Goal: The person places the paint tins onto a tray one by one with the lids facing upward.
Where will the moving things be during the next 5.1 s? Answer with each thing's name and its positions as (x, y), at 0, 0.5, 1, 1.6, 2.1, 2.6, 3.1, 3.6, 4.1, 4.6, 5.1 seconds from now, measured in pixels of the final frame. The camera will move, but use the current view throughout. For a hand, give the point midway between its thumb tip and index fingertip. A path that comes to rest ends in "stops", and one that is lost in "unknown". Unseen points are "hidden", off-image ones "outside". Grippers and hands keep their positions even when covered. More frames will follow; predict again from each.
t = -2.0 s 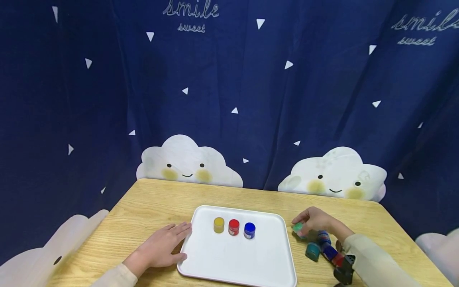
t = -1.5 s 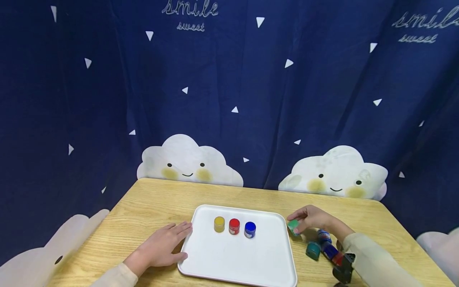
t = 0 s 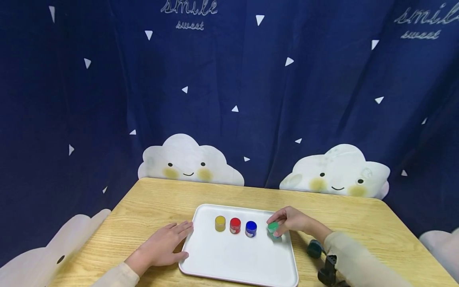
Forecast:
right hand: (273, 229) (267, 230) (265, 231) (265, 230) (278, 227) (299, 230) (312, 237) (313, 242) (308, 241) (306, 245) (303, 244)

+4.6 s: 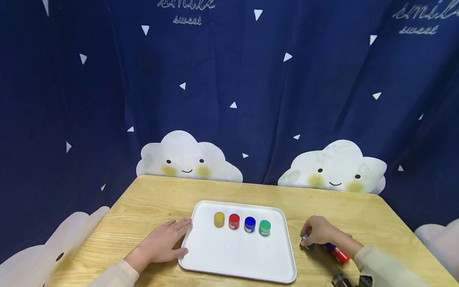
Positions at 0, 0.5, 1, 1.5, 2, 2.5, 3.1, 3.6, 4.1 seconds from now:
dark green paint tin: (307, 242) (305, 241) (301, 238) (292, 232) (284, 229) (279, 228) stops
right hand: (304, 240) (302, 239) (297, 237) (289, 231) (284, 225) (280, 226) (281, 228) (292, 225) (321, 248)

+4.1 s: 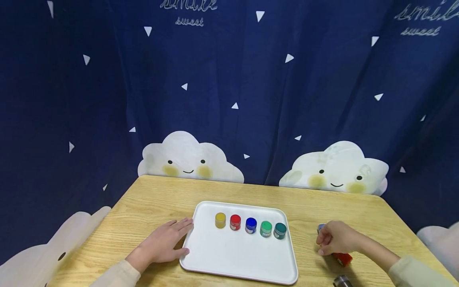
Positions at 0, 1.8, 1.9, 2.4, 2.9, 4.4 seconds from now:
dark brown paint tin: (342, 282) (337, 280) (334, 279) (318, 264) (293, 248) (227, 237)
right hand: (322, 249) (335, 278) (333, 276) (313, 263) (290, 248) (227, 236)

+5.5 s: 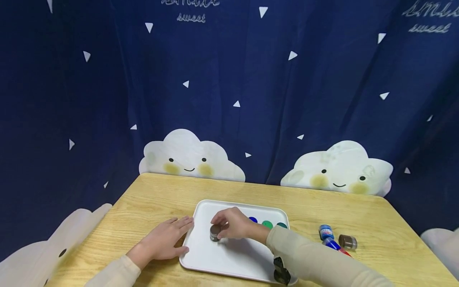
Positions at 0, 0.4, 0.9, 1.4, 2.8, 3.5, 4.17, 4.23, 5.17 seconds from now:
light blue paint tin: (326, 232) (326, 232) (326, 232) (326, 232) (325, 233) (322, 233) (318, 231) (317, 231) (312, 236)
right hand: (218, 231) (229, 224) (258, 216) (291, 218) (325, 227) (319, 231) (316, 230) (315, 229) (308, 234)

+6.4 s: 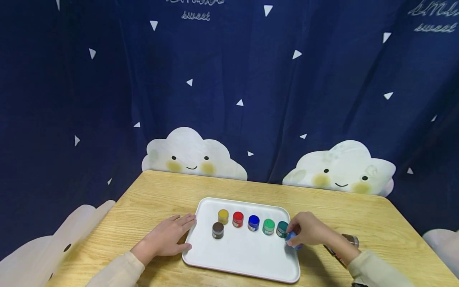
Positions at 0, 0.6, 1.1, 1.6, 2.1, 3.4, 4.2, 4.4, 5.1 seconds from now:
light blue paint tin: (293, 241) (275, 243) (257, 245) (243, 237) (235, 235) stops
right hand: (290, 240) (271, 242) (256, 244) (242, 236) (233, 235) (238, 230) (290, 236) (303, 238) (326, 230)

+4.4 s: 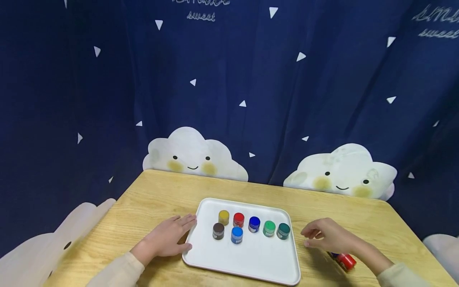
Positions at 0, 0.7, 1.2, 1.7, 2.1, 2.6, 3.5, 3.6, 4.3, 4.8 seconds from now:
dark blue paint tin: (335, 248) (335, 248) (333, 249) (332, 249) (331, 249) (326, 247) (311, 244) (308, 244) (282, 244) (268, 242)
right hand: (304, 240) (327, 233) (329, 239) (325, 244) (324, 246) (319, 244) (304, 241) (301, 241) (276, 240) (263, 240)

